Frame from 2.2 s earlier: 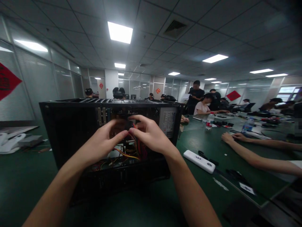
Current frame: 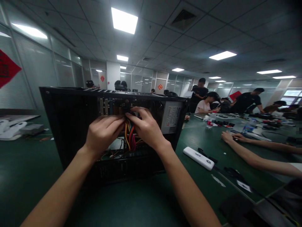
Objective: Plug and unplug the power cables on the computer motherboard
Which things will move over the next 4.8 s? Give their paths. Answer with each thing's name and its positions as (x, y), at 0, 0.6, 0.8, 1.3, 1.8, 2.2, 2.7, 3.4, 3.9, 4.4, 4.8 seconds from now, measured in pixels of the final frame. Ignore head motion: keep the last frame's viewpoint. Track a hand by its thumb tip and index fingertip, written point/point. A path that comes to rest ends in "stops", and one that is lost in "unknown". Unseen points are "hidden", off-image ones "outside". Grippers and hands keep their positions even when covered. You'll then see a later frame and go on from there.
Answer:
multicolored power cable bundle with connector: (130, 128) (131, 142) stops
right hand: (135, 121)/(125, 114) (139, 138)/(137, 139) (137, 139)/(136, 138) (137, 139)/(136, 139) (137, 140)/(136, 139) (136, 138)/(135, 138) (135, 137)/(134, 137) (134, 138)/(134, 137) (134, 138)/(133, 137) (134, 136)/(133, 135) (136, 137)/(135, 136)

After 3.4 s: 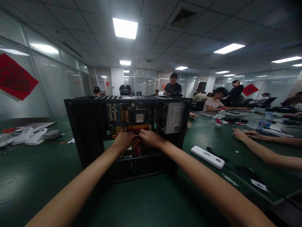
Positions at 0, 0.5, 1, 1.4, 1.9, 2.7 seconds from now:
right hand: (141, 139)/(141, 138) (141, 139)/(141, 138) (141, 137)/(140, 136) (143, 138)/(142, 137) (147, 136)/(144, 138) (148, 137)/(144, 138)

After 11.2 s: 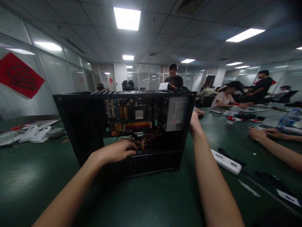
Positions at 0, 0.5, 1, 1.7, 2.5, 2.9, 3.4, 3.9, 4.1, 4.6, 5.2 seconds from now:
multicolored power cable bundle with connector: (142, 141) (139, 139) (144, 131) (142, 135) (144, 139) (142, 140) (140, 139) (142, 140) (142, 140) (140, 139) (138, 139)
left hand: (136, 152)/(138, 151) (140, 130)/(141, 134) (128, 134)/(133, 126) (136, 137)/(136, 116) (138, 140)/(137, 117) (136, 140)/(138, 118) (136, 144)/(137, 124) (136, 143)/(137, 127) (135, 137)/(135, 127) (135, 132)/(137, 130) (136, 136)/(138, 133)

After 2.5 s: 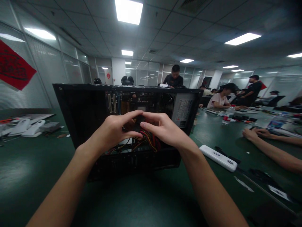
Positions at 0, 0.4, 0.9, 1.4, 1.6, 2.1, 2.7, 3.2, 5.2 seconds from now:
multicolored power cable bundle with connector: (148, 134) (146, 135) (143, 135) (144, 136) (144, 136) (140, 136) (138, 136) stops
left hand: (142, 136)/(142, 113) (140, 136)/(142, 113) (140, 140)/(141, 120) (139, 139)/(140, 122) (137, 133)/(137, 123) (137, 128)/(138, 126) (136, 132)/(139, 129) (136, 132)/(138, 130) (136, 132)/(136, 134)
right hand: (140, 125)/(132, 117) (137, 131)/(132, 123) (138, 129)/(130, 115) (141, 130)/(132, 126) (142, 128)/(134, 125) (144, 131)/(142, 129) (146, 133)/(143, 130) (146, 134)/(144, 131) (145, 134)/(143, 133)

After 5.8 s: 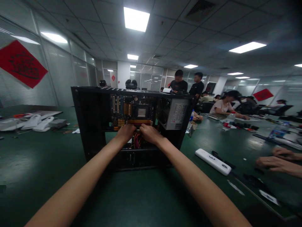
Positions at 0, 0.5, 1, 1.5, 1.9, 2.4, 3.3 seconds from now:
right hand: (142, 132)/(141, 132) (143, 132)/(141, 131) (143, 132)/(141, 131) (147, 132)/(143, 133) (148, 132)/(145, 134) stops

